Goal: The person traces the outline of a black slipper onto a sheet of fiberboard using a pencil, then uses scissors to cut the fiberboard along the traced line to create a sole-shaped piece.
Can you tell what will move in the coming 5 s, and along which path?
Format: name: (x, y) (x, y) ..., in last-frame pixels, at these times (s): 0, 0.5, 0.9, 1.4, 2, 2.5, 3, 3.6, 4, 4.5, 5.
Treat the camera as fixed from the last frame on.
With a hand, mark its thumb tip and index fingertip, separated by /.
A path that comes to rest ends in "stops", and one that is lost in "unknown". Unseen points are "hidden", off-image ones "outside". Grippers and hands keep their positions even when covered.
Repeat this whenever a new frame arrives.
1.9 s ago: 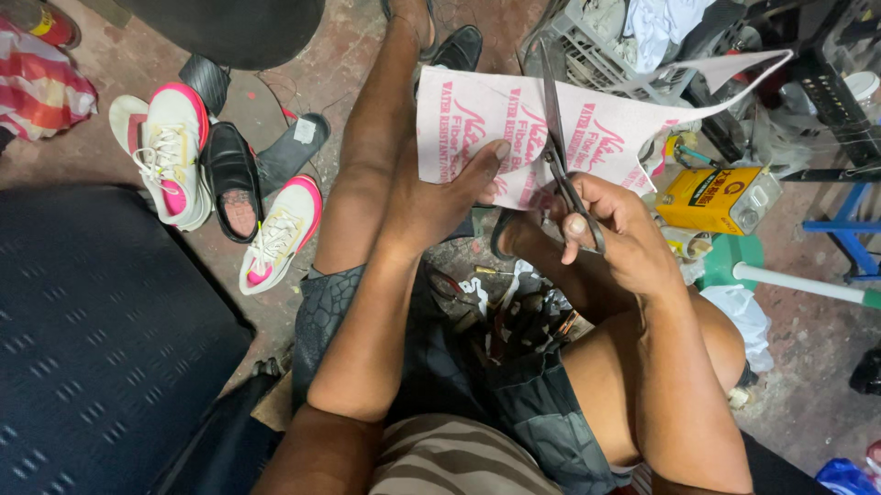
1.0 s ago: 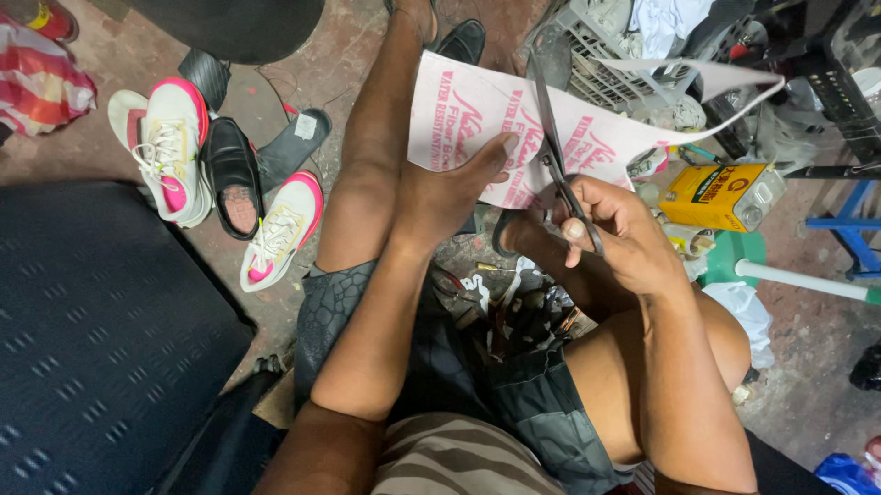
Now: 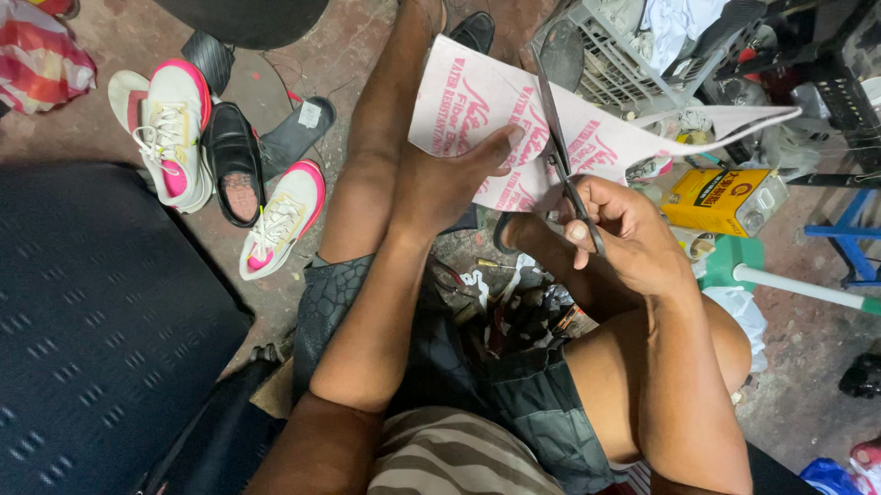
large metal scissors: (560, 159) (552, 163) (550, 160) (547, 168) (546, 166) (546, 170) (548, 174) (549, 176) (555, 179) stops
pink-printed fiberboard sheet: (530, 131) (521, 139) (517, 139) (502, 142) (498, 145) (491, 146) (485, 147) (484, 139) stops
left hand: (512, 135)/(506, 117) (505, 143)/(495, 129) (513, 134)/(499, 102) (507, 145)/(498, 123) (508, 149)/(491, 123) (510, 158)/(497, 128) (513, 150)/(507, 131) (517, 159)/(510, 138) (525, 165)/(513, 144) (525, 167)/(518, 144) (528, 168)/(525, 157)
right hand: (562, 227)/(570, 229) (563, 231)/(566, 233) (560, 231)/(569, 233) (562, 230)/(569, 237) (553, 233)/(569, 238) (558, 231)/(568, 236) (561, 235)/(553, 232) (557, 235)/(546, 232) (568, 240)/(548, 226) (560, 235)/(550, 230) (560, 235)/(557, 233)

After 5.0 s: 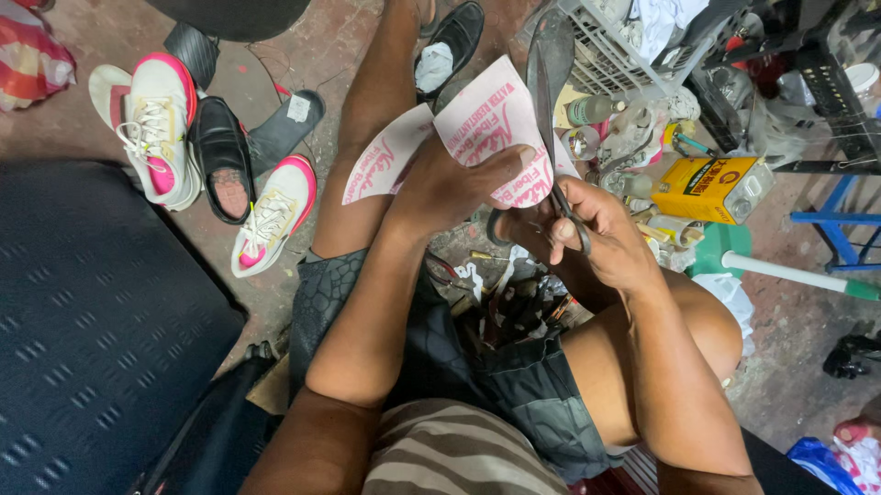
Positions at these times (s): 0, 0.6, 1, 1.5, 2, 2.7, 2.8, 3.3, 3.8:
left hand: (522, 159)/(519, 148) (526, 168)/(520, 154) (514, 133)/(517, 125) (518, 133)/(520, 132) (514, 132)/(515, 133) (512, 143)/(508, 144) (514, 148)/(510, 146) (515, 154)/(503, 150) (518, 161)/(510, 157)

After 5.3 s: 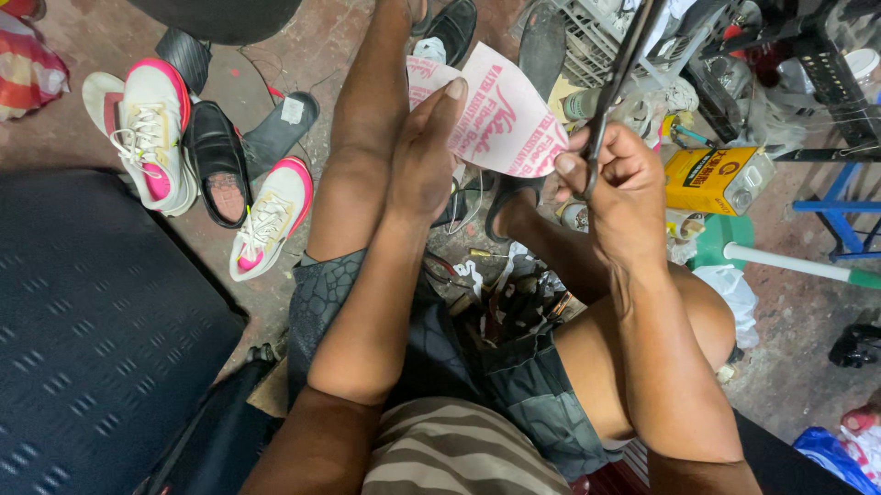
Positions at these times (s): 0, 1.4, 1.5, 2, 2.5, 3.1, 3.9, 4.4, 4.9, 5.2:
large metal scissors: (619, 76) (671, 141) (701, 132) (773, 180) (775, 176) (772, 131) (677, 75) (640, 80) (557, 76) (625, 72)
pink-printed fiberboard sheet: (424, 80) (436, 100) (436, 100) (436, 100) (436, 100) (466, 111) (468, 116) (447, 82) (465, 92) (412, 95)
sole-shaped fiberboard piece: (507, 117) (561, 166) (518, 117) (421, 81) (479, 85) (445, 65) (453, 100) (465, 146) (487, 154) (530, 132)
left hand: (452, 89)/(488, 96) (581, 205)/(543, 117) (553, 162)/(523, 111) (410, 59)/(447, 86) (452, 67)/(461, 64) (455, 66)/(444, 51) (460, 63)/(448, 53) (429, 82)/(420, 70) (446, 80)/(432, 73) (384, 58)/(369, 60)
right hand: (561, 159)/(571, 149) (635, 142)/(659, 151) (673, 139)/(688, 146) (758, 147)/(752, 172) (741, 161)/(754, 175) (718, 129)/(756, 126) (625, 132)/(677, 114) (595, 101)/(625, 89) (530, 119)/(546, 120) (582, 96)/(604, 107)

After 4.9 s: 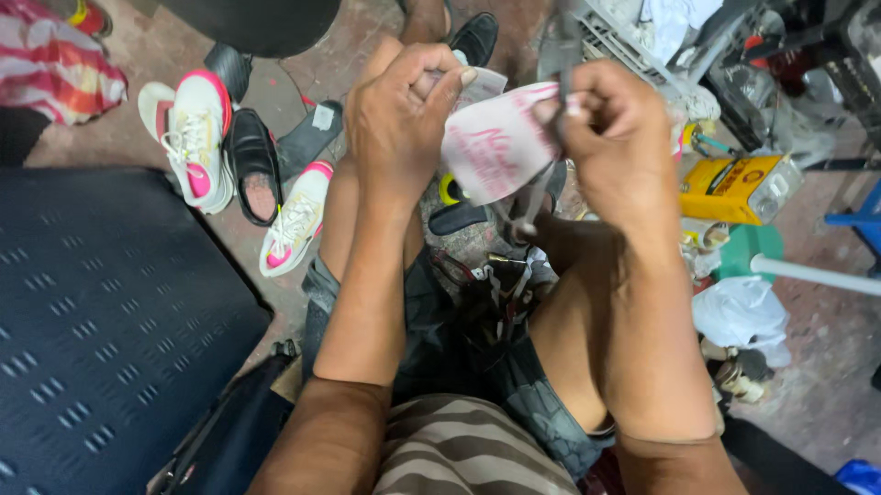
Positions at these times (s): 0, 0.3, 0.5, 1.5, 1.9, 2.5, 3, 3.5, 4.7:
large metal scissors: (566, 66) (629, 60) (620, 62) (657, 43) (660, 47) (682, 43) (639, 48) (647, 43) (630, 47)
pink-printed fiberboard sheet: (482, 85) (435, 95) (453, 84) (678, 28) (718, 40) (681, 42) (661, 50) (680, 35) (684, 30)
sole-shaped fiberboard piece: (501, 140) (542, 120) (531, 124) (547, 83) (558, 87) (572, 66) (546, 93) stops
left hand: (463, 72)/(452, 65) (411, 60)/(397, 61) (408, 62)/(397, 65) (485, 60)/(505, 39) (499, 67)/(516, 45) (486, 68)/(512, 57) (480, 63)/(508, 50) (487, 62)/(517, 49) (506, 73)/(534, 48)
right hand: (541, 108)/(556, 107) (590, 85)/(610, 94) (584, 89)/(604, 97) (608, 75)/(632, 80) (615, 81)/(641, 74) (624, 80)/(647, 81) (597, 115)/(607, 86) (595, 107)/(622, 85) (592, 106)/(627, 98)

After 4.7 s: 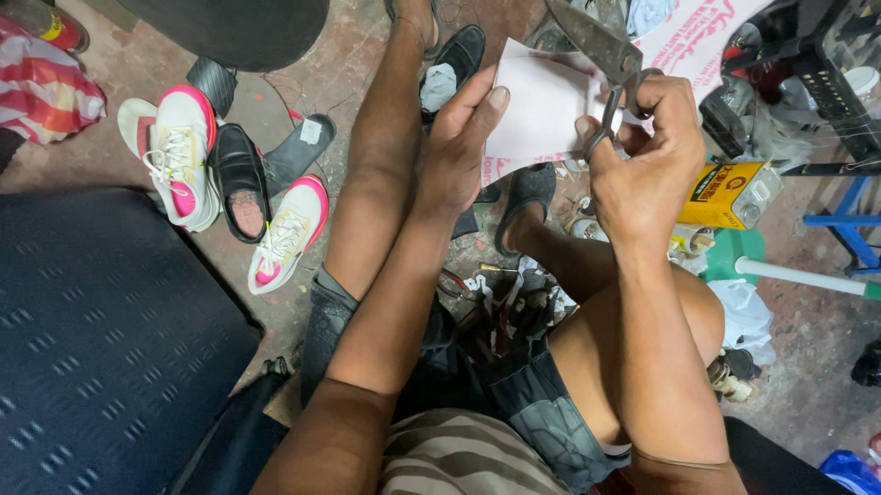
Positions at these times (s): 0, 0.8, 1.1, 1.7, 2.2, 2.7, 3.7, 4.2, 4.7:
large metal scissors: (622, 66) (615, 62) (618, 64) (638, 63) (678, 75) (648, 77) (664, 71) (654, 69) (625, 84)
pink-printed fiberboard sheet: (674, 48) (679, 56) (676, 58) (676, 51) (605, 52) (631, 49) (658, 27) (650, 27) (613, 18)
sole-shaped fiberboard piece: (544, 107) (543, 108) (545, 107) (542, 100) (501, 77) (537, 70) (559, 64) (551, 62) (523, 84)
left hand: (499, 94)/(526, 67) (494, 93)/(525, 69) (496, 96)/(525, 68) (493, 87)/(509, 66) (439, 81)/(455, 54) (470, 89)/(488, 59) (496, 87)/(508, 95) (489, 89)/(501, 104) (499, 93)/(523, 87)
right hand: (586, 124)/(622, 117) (587, 125)/(623, 117) (589, 122)/(628, 110) (597, 114)/(637, 104) (631, 99)/(603, 106) (579, 88)/(584, 73) (596, 85)/(610, 72) (594, 79)/(598, 71) (569, 97)/(575, 80)

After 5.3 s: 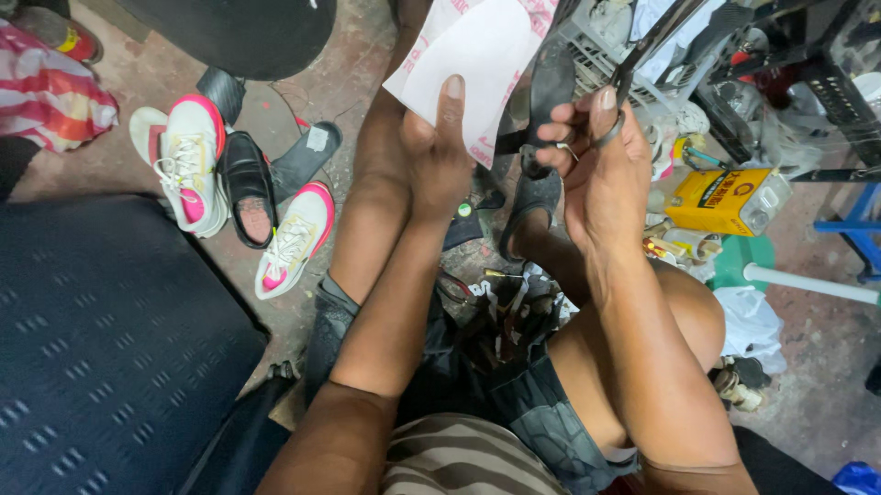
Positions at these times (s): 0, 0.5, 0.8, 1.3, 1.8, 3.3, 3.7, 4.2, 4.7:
large metal scissors: (639, 55) (606, 64) (625, 65) (587, 74) (503, 149) (514, 124) (515, 117) (529, 114) (541, 116)
pink-printed fiberboard sheet: (530, 21) (585, 22) (601, 23) (389, 37) (342, 28) outside outside outside outside
sole-shaped fiberboard piece: (468, 66) (511, 78) (530, 82) (445, 53) (410, 41) (440, 4) (436, 7) (458, 2) (479, 7)
left hand: (457, 85)/(472, 76) (487, 100)/(502, 85) (505, 108)/(517, 111) (449, 80)/(455, 70) (409, 55)/(432, 60) (444, 48)/(473, 57) (441, 50)/(466, 51) (468, 54)/(482, 51) (482, 58)/(496, 66)
right hand: (610, 98)/(582, 107) (530, 118)/(562, 112) (550, 119)/(582, 109) (560, 139)/(547, 147) (502, 198)/(484, 202) (502, 184)/(507, 197) (500, 196)/(517, 209) (518, 186)/(520, 199) (530, 186)/(527, 198)

